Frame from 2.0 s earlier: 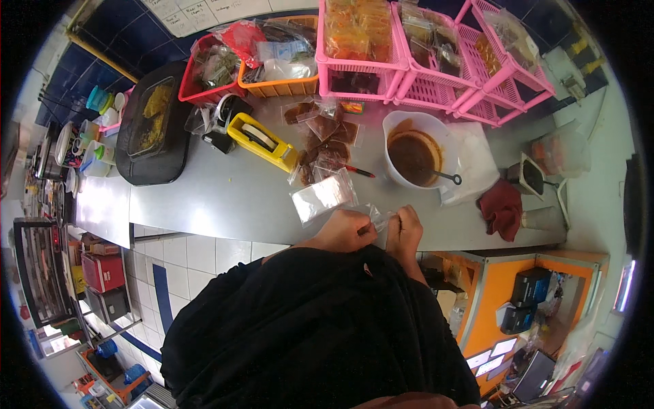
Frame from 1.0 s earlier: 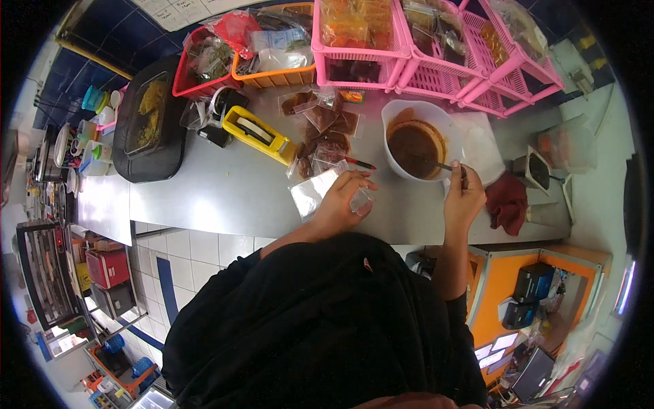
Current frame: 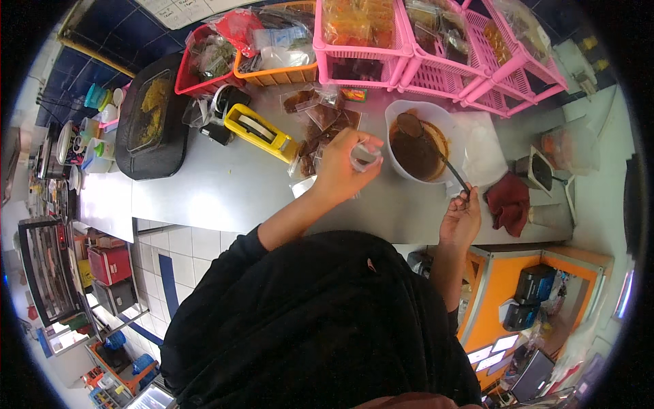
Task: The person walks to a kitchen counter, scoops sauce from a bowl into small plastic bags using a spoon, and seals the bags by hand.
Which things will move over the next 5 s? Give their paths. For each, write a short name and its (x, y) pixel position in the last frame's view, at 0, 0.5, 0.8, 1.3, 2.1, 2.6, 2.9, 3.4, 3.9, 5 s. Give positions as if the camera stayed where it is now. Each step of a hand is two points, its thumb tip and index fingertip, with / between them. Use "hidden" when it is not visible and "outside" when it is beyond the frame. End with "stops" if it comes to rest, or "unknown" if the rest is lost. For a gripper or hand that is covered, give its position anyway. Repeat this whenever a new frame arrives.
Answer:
black long-handled ladle: (437, 153) (462, 145) (459, 151) (449, 166) (471, 150) (471, 152) (445, 169) stops
small clear plastic zip bag: (365, 157) (403, 130) (403, 128) (407, 127) (413, 133) (377, 130) (362, 142) (372, 200) (368, 209) (354, 101)
left hand: (380, 162)/(375, 144) (416, 142)/(409, 121) (422, 138)/(416, 118) (417, 140)/(416, 118) (426, 145)/(419, 124) (388, 140)/(384, 115) (371, 144)/(369, 111) (363, 202)/(369, 191) (358, 204)/(361, 202) (342, 204)/(332, 171)
right hand: (477, 192)/(468, 184) (521, 209)/(510, 194) (526, 231)/(512, 209) (499, 268)/(493, 239) (525, 221)/(514, 204) (514, 208)/(506, 196) (470, 184)/(486, 181) (388, 207)/(388, 207) (383, 212)/(381, 210) (359, 191)/(357, 186)

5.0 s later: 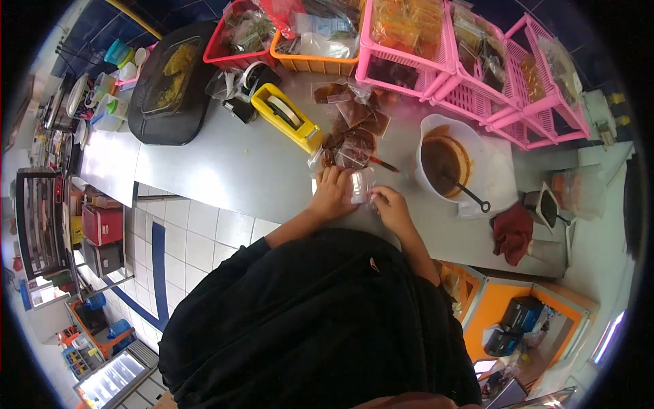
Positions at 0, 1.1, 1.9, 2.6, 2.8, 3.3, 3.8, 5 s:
small clear plastic zip bag: (360, 187) (375, 202) (384, 224) (387, 220) (386, 217) (381, 202) (376, 192) (397, 159)
left hand: (355, 204)/(352, 169) (376, 211)/(376, 208) (385, 221)/(377, 227) (384, 226)/(373, 227) (387, 219)/(388, 201) (396, 207)/(392, 193) (391, 195)/(386, 184) (412, 169)/(411, 149)
right hand: (375, 194)/(374, 189) (379, 213)/(385, 215) (395, 222)/(394, 217) (393, 220)/(394, 214) (396, 222)/(395, 207) (488, 198)/(491, 198) (482, 206)/(471, 200) (506, 242)/(492, 230)

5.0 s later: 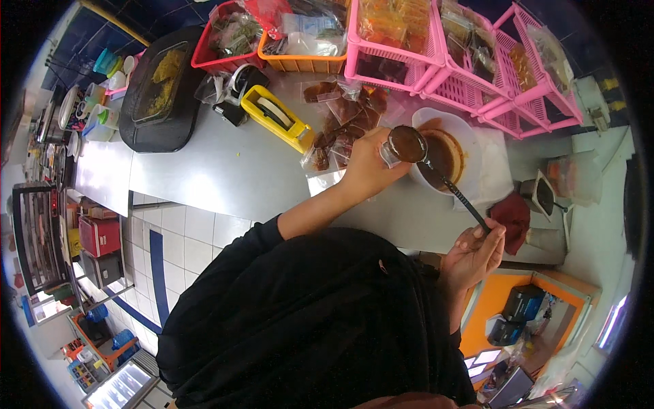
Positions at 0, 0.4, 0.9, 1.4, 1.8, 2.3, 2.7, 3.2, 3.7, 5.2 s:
black long-handled ladle: (445, 182) (443, 189) (433, 193) (450, 180) (456, 178) stops
small clear plastic zip bag: (390, 154) (392, 154) (392, 154) (395, 155) (401, 156) (371, 151) (395, 203) (390, 203) (376, 217) (378, 148)
left hand: (406, 164)/(403, 144) (408, 166)/(408, 145) (408, 164)/(406, 145) (409, 167)/(411, 141) (411, 166)/(411, 144) (375, 145)/(377, 118) (396, 206)/(404, 186) (379, 196)/(383, 195) (374, 211)/(376, 209) (350, 204)/(352, 174)
right hand: (503, 233)/(489, 221) (498, 260)/(481, 241) (471, 274)/(466, 252) (499, 233)/(488, 222) (500, 229)/(491, 217) (486, 208)/(494, 205) (408, 207)/(411, 207) (406, 213)/(404, 214) (384, 216)/(384, 215) (374, 192)/(375, 189)

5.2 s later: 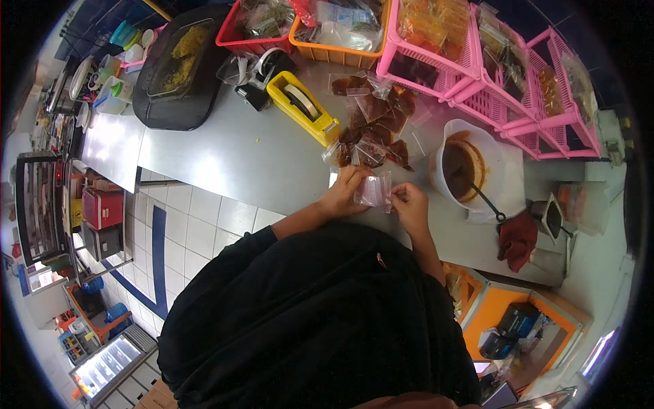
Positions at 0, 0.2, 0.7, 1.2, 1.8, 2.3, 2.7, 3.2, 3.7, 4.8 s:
black long-handled ladle: (477, 191) (477, 191) (477, 191) (477, 191) (477, 191) (477, 191) (477, 190) (469, 191) (472, 183) (468, 210)
small clear plastic zip bag: (376, 190) (379, 188) (390, 187) (394, 191) (396, 210) (413, 212) (403, 201) (397, 193) (402, 174) (418, 161)
left hand: (366, 203)/(372, 173) (367, 203)/(372, 172) (374, 201)/(375, 164) (392, 202)/(392, 197) (389, 215)/(381, 211) (408, 211)/(425, 189) (412, 207)/(416, 194) (406, 198)/(410, 189) (411, 179)/(411, 170) (430, 174)/(435, 152)
right hand: (391, 193)/(392, 191) (394, 191)/(397, 190) (401, 198)/(403, 196) (392, 203)/(400, 206) (405, 204)/(409, 203) (410, 215)/(415, 206) (496, 201)/(493, 200) (498, 214)/(489, 209) (498, 226)/(490, 217) (500, 283)/(493, 265)

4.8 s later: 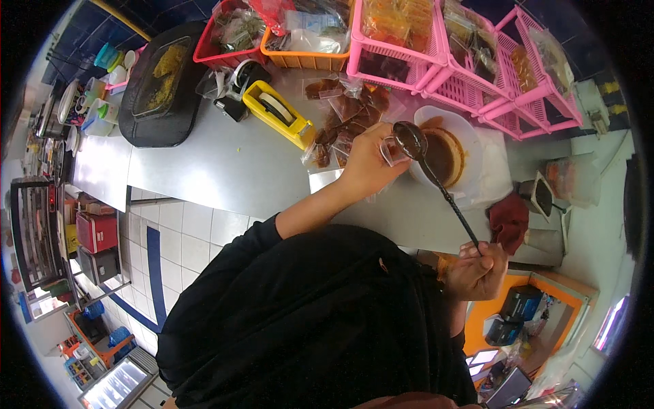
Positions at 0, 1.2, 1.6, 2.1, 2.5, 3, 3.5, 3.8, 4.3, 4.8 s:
black long-handled ladle: (442, 189) (452, 178) (465, 172) (452, 179) stops
small clear plastic zip bag: (392, 151) (397, 153) (396, 151) (392, 177) (397, 198) (393, 208) (387, 222) (380, 213) (356, 121) (356, 121)
small clear plastic zip bag: hidden hidden hidden hidden hidden hidden hidden hidden (381, 181) (389, 205)
left hand: (407, 162)/(409, 141) (409, 161)/(410, 137) (409, 160)/(409, 140) (400, 183)/(411, 154) (394, 195)/(397, 191) (385, 198)/(386, 198) (384, 216)/(386, 215) (377, 200)/(385, 209) (375, 201)/(380, 188) (383, 225)/(386, 217)
right hand: (489, 262)/(480, 245) (498, 230)/(488, 219) (504, 229)/(495, 219) (444, 206)/(457, 202) (415, 202)/(415, 204) (407, 211)/(406, 211) (393, 222)/(394, 221) (398, 210)/(395, 211) (387, 192)/(396, 184) (398, 205)/(402, 203)

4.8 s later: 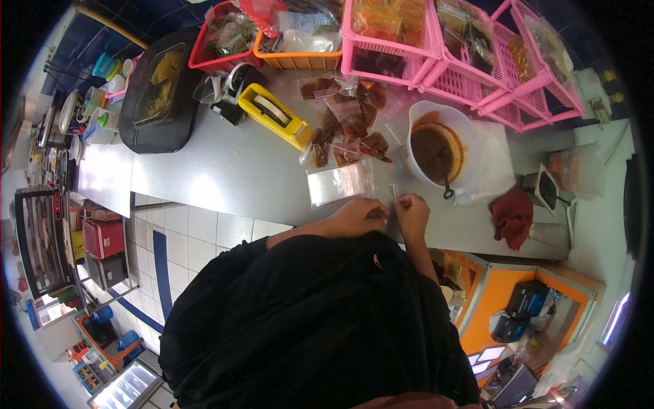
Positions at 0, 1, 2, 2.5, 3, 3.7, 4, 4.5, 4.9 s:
black long-handled ladle: (446, 176) (446, 176) (452, 172) (449, 174) (451, 168) (444, 176) (444, 185) (435, 200) (428, 205)
small clear plastic zip bag: (389, 202) (384, 209) (380, 202) (376, 193) (370, 184) (384, 161) (387, 160) (391, 160) (392, 161)
left hand: (382, 223)/(386, 215) (380, 213)/(371, 214) (388, 207)/(389, 190) (392, 205)/(384, 188) (383, 190)/(379, 179) (396, 168)/(392, 151) (404, 171)/(399, 150) (401, 169)/(404, 147) (405, 168)/(406, 144)
right hand: (398, 203)/(403, 200) (395, 203)/(395, 205) (454, 179)/(456, 180) (468, 185)/(460, 181) (487, 201)/(477, 194) (492, 216)/(483, 208) (504, 234)/(493, 223) (491, 275)/(480, 253) (473, 285)/(468, 261)

